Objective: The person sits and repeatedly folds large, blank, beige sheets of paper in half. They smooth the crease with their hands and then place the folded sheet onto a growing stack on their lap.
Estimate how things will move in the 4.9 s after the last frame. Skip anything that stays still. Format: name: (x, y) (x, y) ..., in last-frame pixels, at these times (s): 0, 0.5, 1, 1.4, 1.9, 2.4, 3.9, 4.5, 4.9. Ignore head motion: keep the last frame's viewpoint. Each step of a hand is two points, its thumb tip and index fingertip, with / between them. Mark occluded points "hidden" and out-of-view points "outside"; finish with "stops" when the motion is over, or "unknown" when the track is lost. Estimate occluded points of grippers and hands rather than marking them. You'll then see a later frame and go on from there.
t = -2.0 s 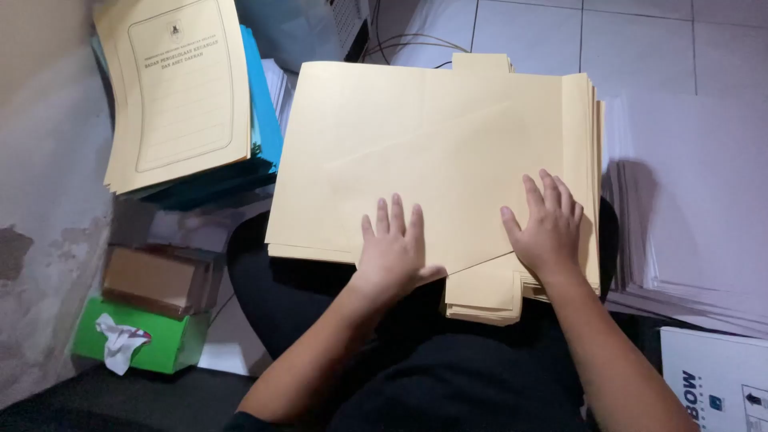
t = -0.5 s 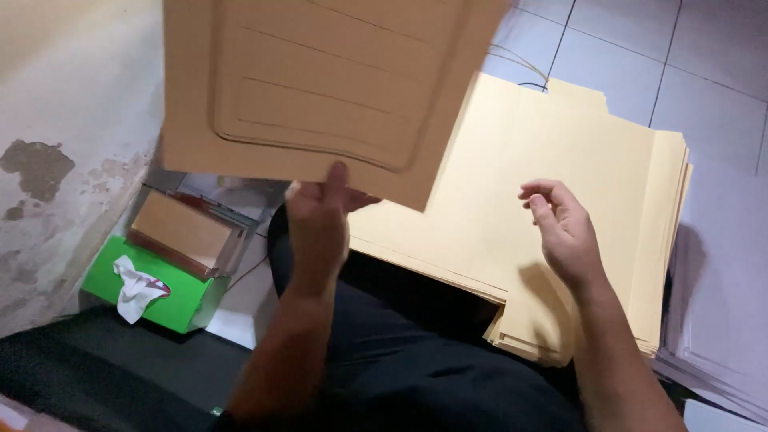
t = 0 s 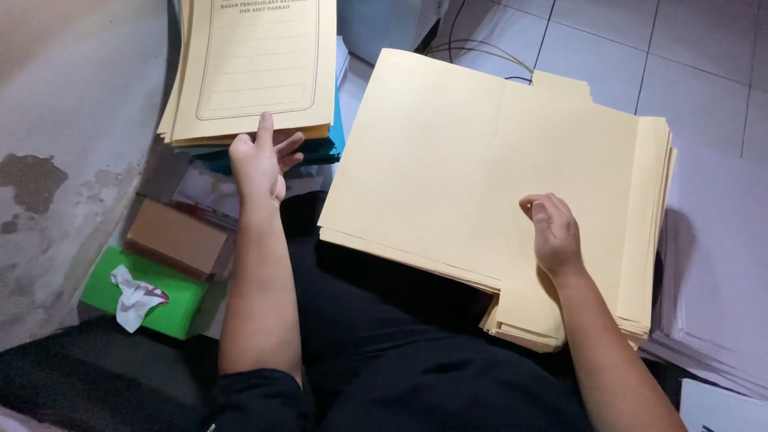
beige paper folder: (264, 42) (290, 65) stops
beige paper folder: (486, 180) (486, 180) (521, 195) (513, 191) (511, 178) (521, 181) (529, 158) (462, 176) (440, 159)
left hand: (265, 115)/(268, 129) (503, 290)/(513, 242) (518, 289)/(516, 250) (496, 262)/(519, 227) (488, 254)/(510, 224) (494, 254)/(511, 226) (531, 254)/(533, 254) (465, 272)/(490, 242) (488, 279)/(514, 252)
right hand: (538, 201)/(520, 205) (520, 235)/(520, 222) (527, 337)/(527, 291) (507, 260)/(511, 226) (496, 249)/(511, 212) (503, 251)/(518, 211) (580, 275)/(565, 262) (575, 272)/(584, 237) (540, 278)/(548, 243)

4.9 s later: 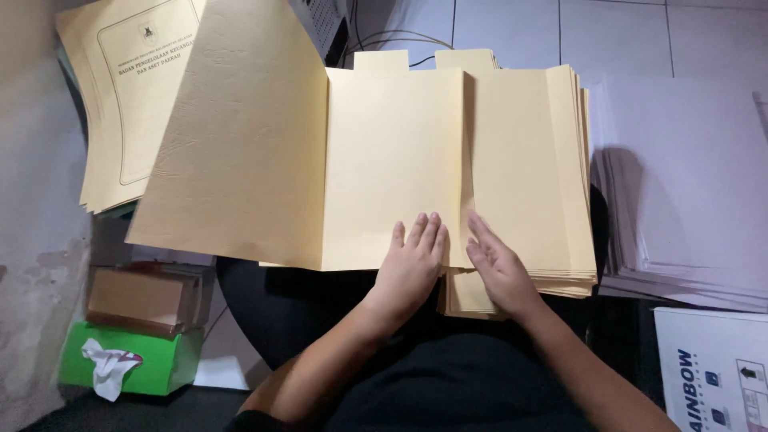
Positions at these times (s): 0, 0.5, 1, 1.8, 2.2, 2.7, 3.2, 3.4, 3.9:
beige paper folder: (330, 162) (324, 171) (329, 166) (329, 165) (326, 167) (468, 232) (425, 177) stops
left hand: (428, 262)/(445, 230) (435, 264)/(446, 229) (431, 271)/(455, 244) (433, 270)/(454, 242) (439, 261)/(459, 234) (358, 268)/(368, 258) (325, 154)/(303, 136) (340, 158)/(329, 139) (381, 154)/(362, 128)
right hand: (470, 249)/(472, 213) (448, 198)/(455, 162) (459, 185)/(468, 153) (457, 126)/(472, 99) (467, 139)/(474, 116) (585, 166)/(582, 154) (507, 167)/(534, 138) (489, 174)/(508, 160) (434, 151)/(449, 124)

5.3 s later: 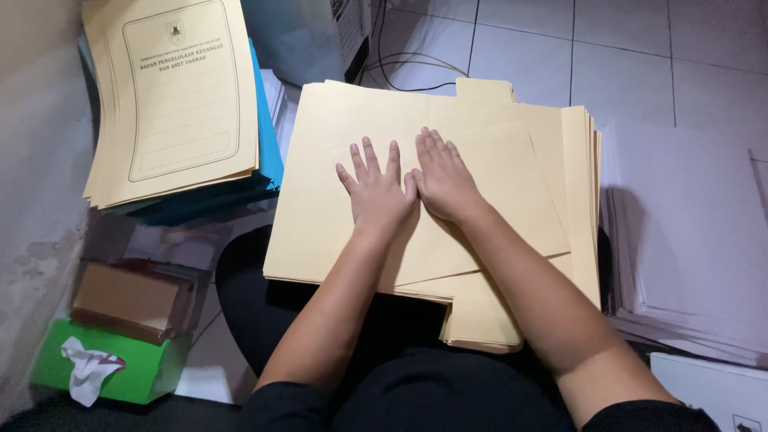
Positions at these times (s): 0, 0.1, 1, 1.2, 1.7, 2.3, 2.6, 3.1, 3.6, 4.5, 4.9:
left hand: (411, 177)/(393, 147) (405, 176)/(391, 147) (390, 203)/(353, 181) (407, 162)/(373, 144) (391, 167)/(379, 142) (419, 234)/(411, 200) (369, 181)/(333, 164) (424, 141)/(420, 106) (353, 167)/(310, 146) (360, 141)/(320, 130) (435, 135)/(437, 97)
right hand: (412, 169)/(419, 140) (407, 171)/(411, 139) (511, 190)/(541, 166) (483, 153)/(516, 134) (475, 152)/(493, 125) (473, 236)/(499, 200) (505, 171)/(551, 160) (423, 153)/(419, 116) (520, 155)/(568, 138) (521, 137)/(566, 133) (437, 139)/(433, 108)

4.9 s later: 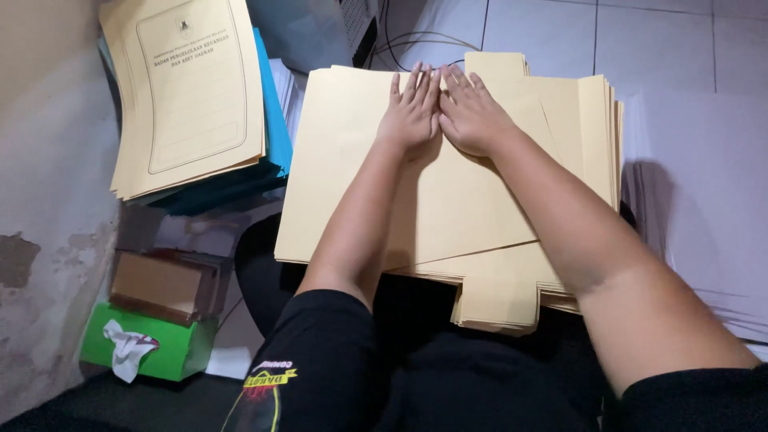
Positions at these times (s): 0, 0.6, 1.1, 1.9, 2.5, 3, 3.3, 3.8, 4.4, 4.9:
beige paper folder: (450, 178) (450, 186) (441, 200) (510, 150) (363, 105) (148, 77) (187, 118) stops
beige paper folder: (342, 106) (342, 106) (342, 106) (342, 106) (342, 106) (342, 106) (342, 106) (342, 106) (439, 193) (435, 187)
left hand: (438, 112)/(438, 73) (445, 267)/(431, 223) (398, 278)/(408, 235) (381, 254)/(395, 254) (383, 254)/(391, 246) (213, 161)/(209, 155) (217, 169)/(248, 195) (458, 301)/(466, 244) (458, 303)/(467, 239) (468, 284)/(464, 251)
right hand: (437, 116)/(433, 85) (514, 220)/(556, 191) (546, 220)/(561, 198) (545, 228)/(570, 206) (459, 186)/(462, 162) (474, 188)/(469, 181) (474, 190)/(473, 183) (490, 305)/(487, 263) (511, 299)/(504, 295) (504, 309)/(498, 287)

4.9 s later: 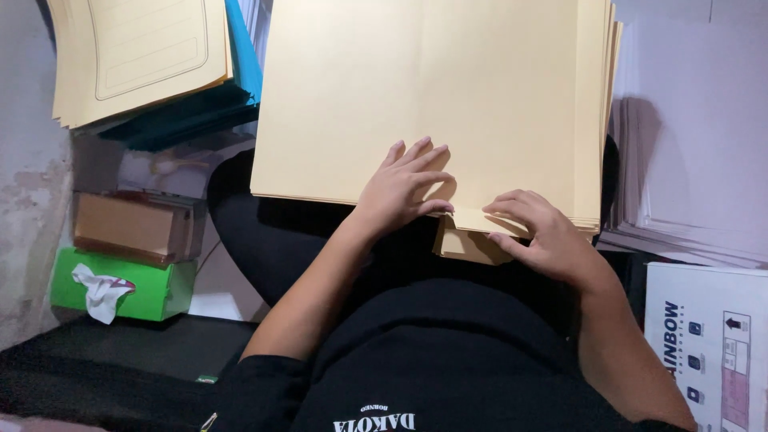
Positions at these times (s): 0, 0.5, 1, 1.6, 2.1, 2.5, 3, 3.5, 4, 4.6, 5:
beige paper folder: (422, 98) (424, 95) (426, 99) (423, 99) (415, 83) (348, 83) (344, 93) stops
left hand: (454, 214)/(450, 181) (450, 202)/(458, 154) (459, 213)/(458, 174) (461, 210)/(455, 177) (464, 177)/(473, 166) (393, 192)/(407, 164) (439, 190)/(457, 165) (435, 206)/(458, 181) (442, 208)/(475, 179) stops
right hand: (490, 235)/(484, 214) (481, 183)/(485, 151) (475, 178)/(501, 141) (489, 180)/(516, 141) (514, 195)/(491, 168) (471, 178)/(460, 148) (503, 207)/(516, 150) (481, 133)/(490, 98) (476, 117)/(489, 82) (473, 136)/(486, 97) (479, 71)/(494, 40)

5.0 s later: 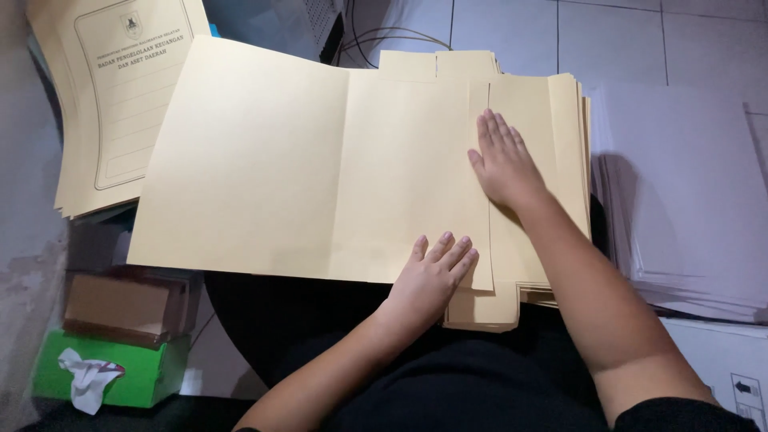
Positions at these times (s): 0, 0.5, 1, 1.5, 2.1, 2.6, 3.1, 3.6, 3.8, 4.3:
beige paper folder: (340, 170) (339, 175) (433, 224) (449, 171) (454, 182) (445, 180) (439, 178) stops
left hand: (446, 281)/(473, 254) (445, 277)/(475, 249) (424, 355)/(498, 352) (346, 158)/(334, 125) (436, 206)/(421, 167) (402, 152)/(380, 119) (376, 148)/(355, 121) (411, 226)/(367, 190) (403, 173)/(345, 148) (381, 142)/(368, 115)
right hand: (470, 151)/(481, 122) (471, 164)/(480, 134) (561, 178)/(555, 155) (556, 170)/(574, 158) (475, 200)/(491, 172) (473, 135)/(504, 112) (477, 126)/(498, 99) (509, 214)/(541, 182) (493, 157)/(529, 130) (461, 129)/(476, 99)

